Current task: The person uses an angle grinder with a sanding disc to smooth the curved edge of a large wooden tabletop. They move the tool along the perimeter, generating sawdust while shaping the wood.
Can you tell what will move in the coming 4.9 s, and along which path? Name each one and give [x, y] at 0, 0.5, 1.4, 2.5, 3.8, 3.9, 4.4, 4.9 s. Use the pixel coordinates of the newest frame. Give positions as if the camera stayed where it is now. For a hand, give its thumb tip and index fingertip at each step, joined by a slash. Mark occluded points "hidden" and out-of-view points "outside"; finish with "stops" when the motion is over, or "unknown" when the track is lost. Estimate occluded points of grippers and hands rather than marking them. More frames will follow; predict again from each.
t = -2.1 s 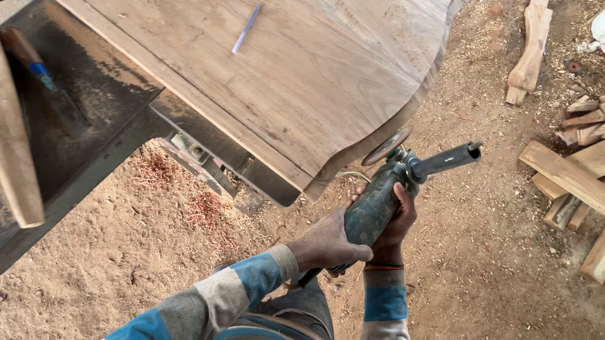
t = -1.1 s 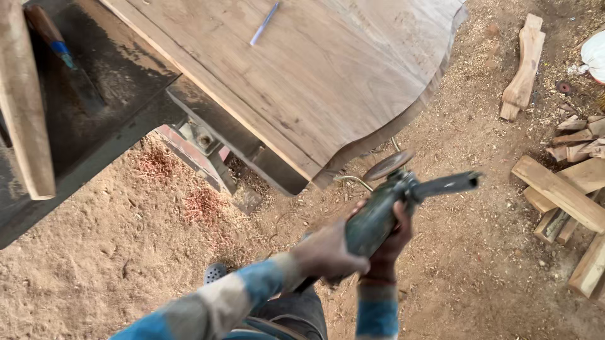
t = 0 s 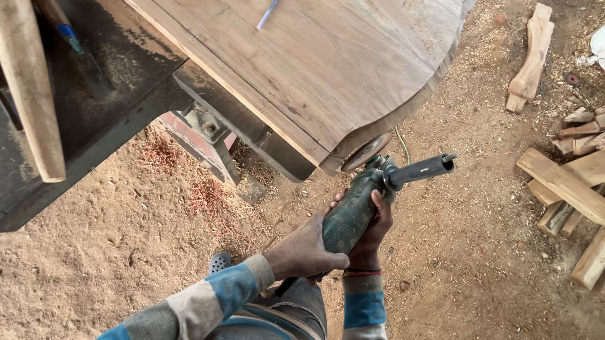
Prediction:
green angle grinder with sanding disc: [357, 203] [352, 219] [353, 213] [425, 258] [331, 220] [330, 222] [331, 239] [331, 225]
left hand: [341, 263]/[323, 224] [332, 279]/[317, 245] [336, 270]/[317, 231] [343, 197]/[338, 198] [319, 274]/[305, 234] [318, 277]/[301, 234] [322, 295]/[309, 252] [323, 281]/[303, 240]
right hand: [378, 193]/[370, 177] [369, 211]/[358, 192] [372, 200]/[354, 183] [460, 260]/[420, 233] [348, 211]/[334, 194] [346, 215]/[337, 193] [346, 231]/[344, 202] [346, 215]/[341, 192]

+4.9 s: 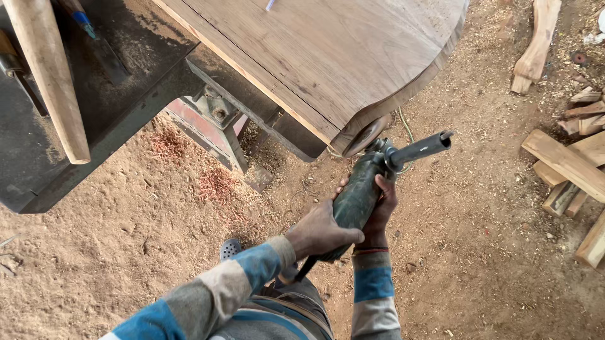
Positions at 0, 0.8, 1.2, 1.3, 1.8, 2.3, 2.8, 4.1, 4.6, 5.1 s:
green angle grinder with sanding disc: [363, 187] [368, 184] [361, 202] [361, 209] [425, 255] [409, 204] [378, 162] [457, 48] [396, 94] [488, 16]
left hand: [360, 238]/[334, 205] [365, 236]/[340, 200] [362, 261]/[335, 232] [361, 268]/[331, 236] [397, 337]/[384, 302] [330, 227]/[306, 208] [332, 199]/[323, 218] [438, 73]/[428, 66] [378, 140]/[360, 142] [484, 19]/[473, 25]
right hand: [380, 175]/[371, 157] [387, 173]/[362, 161] [378, 191]/[350, 183] [377, 198]/[347, 193] [429, 249]/[422, 232] [398, 228]/[407, 209] [418, 181]/[382, 163] [481, 67]/[449, 57] [452, 78]/[408, 73] [491, 40]/[469, 35]

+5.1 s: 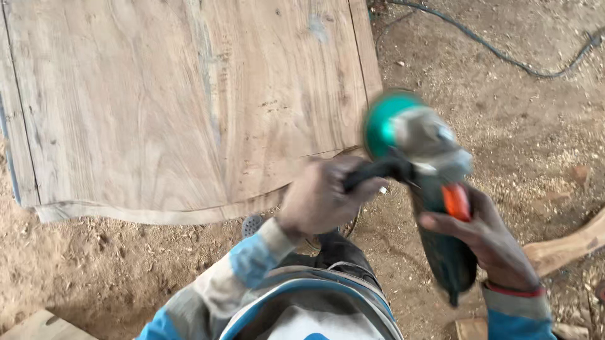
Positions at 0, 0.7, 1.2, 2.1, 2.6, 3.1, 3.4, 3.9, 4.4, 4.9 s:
green angle grinder with sanding disc: [438, 187] [399, 218] [382, 203] [359, 176] [387, 169] [362, 171] [374, 160] [379, 163] [409, 159] [402, 161]
left hand: [379, 186]/[374, 181] [361, 222]/[350, 220] [360, 226]/[345, 213] [354, 181]/[350, 170] [381, 172]/[374, 158] [356, 177]/[353, 164] [367, 166]/[362, 154] [374, 170]/[367, 154] [406, 163]/[399, 148] [398, 164]/[392, 152]
right hand: [430, 220]/[437, 190] [413, 263]/[406, 207] [421, 240]/[409, 209] [396, 198]/[376, 169] [420, 193]/[409, 166] [400, 192]/[382, 162] [410, 181]/[400, 154] [415, 185]/[406, 154] [440, 183]/[430, 151] [434, 186]/[424, 156]

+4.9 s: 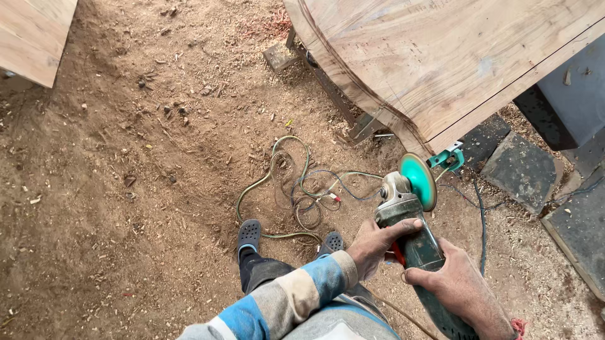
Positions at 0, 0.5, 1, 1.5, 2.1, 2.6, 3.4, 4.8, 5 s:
green angle grinder with sanding disc: [413, 234] [410, 226] [402, 221] [404, 216] [393, 198] [392, 216] [414, 224] [486, 321] [445, 304]
left hand: [417, 224]/[413, 225] [413, 215]/[411, 215] [402, 214]/[401, 209] [404, 208]/[401, 204] [391, 190]/[385, 183] [391, 208]/[390, 199] [415, 214]/[413, 218] outside outside/[375, 335]
right hand: [407, 271]/[422, 256] [405, 264]/[415, 242] [397, 262]/[411, 246] [399, 254]/[410, 243] [393, 239]/[407, 224] [390, 256]/[398, 231] [416, 264]/[425, 249] outside/[440, 305] [406, 326]/[406, 285]

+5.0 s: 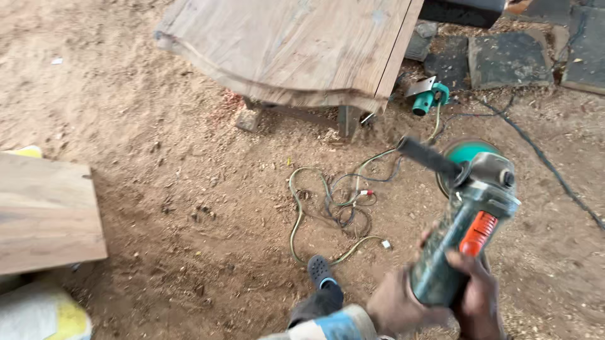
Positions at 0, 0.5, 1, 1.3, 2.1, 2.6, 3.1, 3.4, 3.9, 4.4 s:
green angle grinder with sanding disc: [470, 217] [381, 254] [350, 236] [269, 249] [232, 233] [236, 181] [221, 130] [236, 147] [294, 160] [185, 104]
left hand: [445, 315]/[441, 281] outside/[329, 320] [212, 269]/[201, 237] [180, 249]/[174, 228] [177, 216]/[175, 210] [198, 176]/[183, 174] [195, 129]/[189, 131] [206, 144]/[197, 147] [255, 143]/[244, 143] [162, 102]/[159, 101]
right hand: [453, 255]/[437, 226] [369, 271]/[366, 262] [329, 274]/[343, 261] [286, 273]/[302, 261] [218, 287]/[243, 271] [219, 218]/[251, 215] [196, 148]/[227, 149] [221, 169]/[251, 169] [289, 194]/[315, 199] [163, 121]/[198, 125]

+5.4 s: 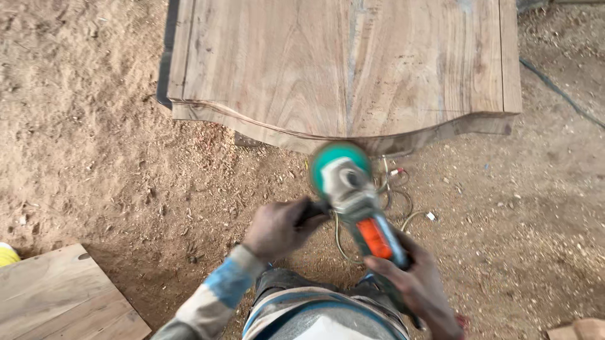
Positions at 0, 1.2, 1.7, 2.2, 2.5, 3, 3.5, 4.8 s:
green angle grinder with sanding disc: [361, 215] [367, 213] [424, 209] [393, 199] [326, 192] [427, 206] [371, 203] [468, 195]
left hand: [328, 220]/[313, 213] [330, 218]/[314, 215] [387, 212]/[366, 201] [354, 201]/[349, 191] [289, 202]/[275, 200] [389, 211]/[375, 204] [336, 207]/[330, 201] [434, 193]/[412, 184]
right hand: [370, 261]/[384, 229] [378, 259]/[387, 231] [436, 254]/[444, 234] [404, 241]/[411, 219] [339, 241]/[351, 206] [442, 254]/[453, 232] [382, 246]/[396, 221] [478, 240]/[487, 222]

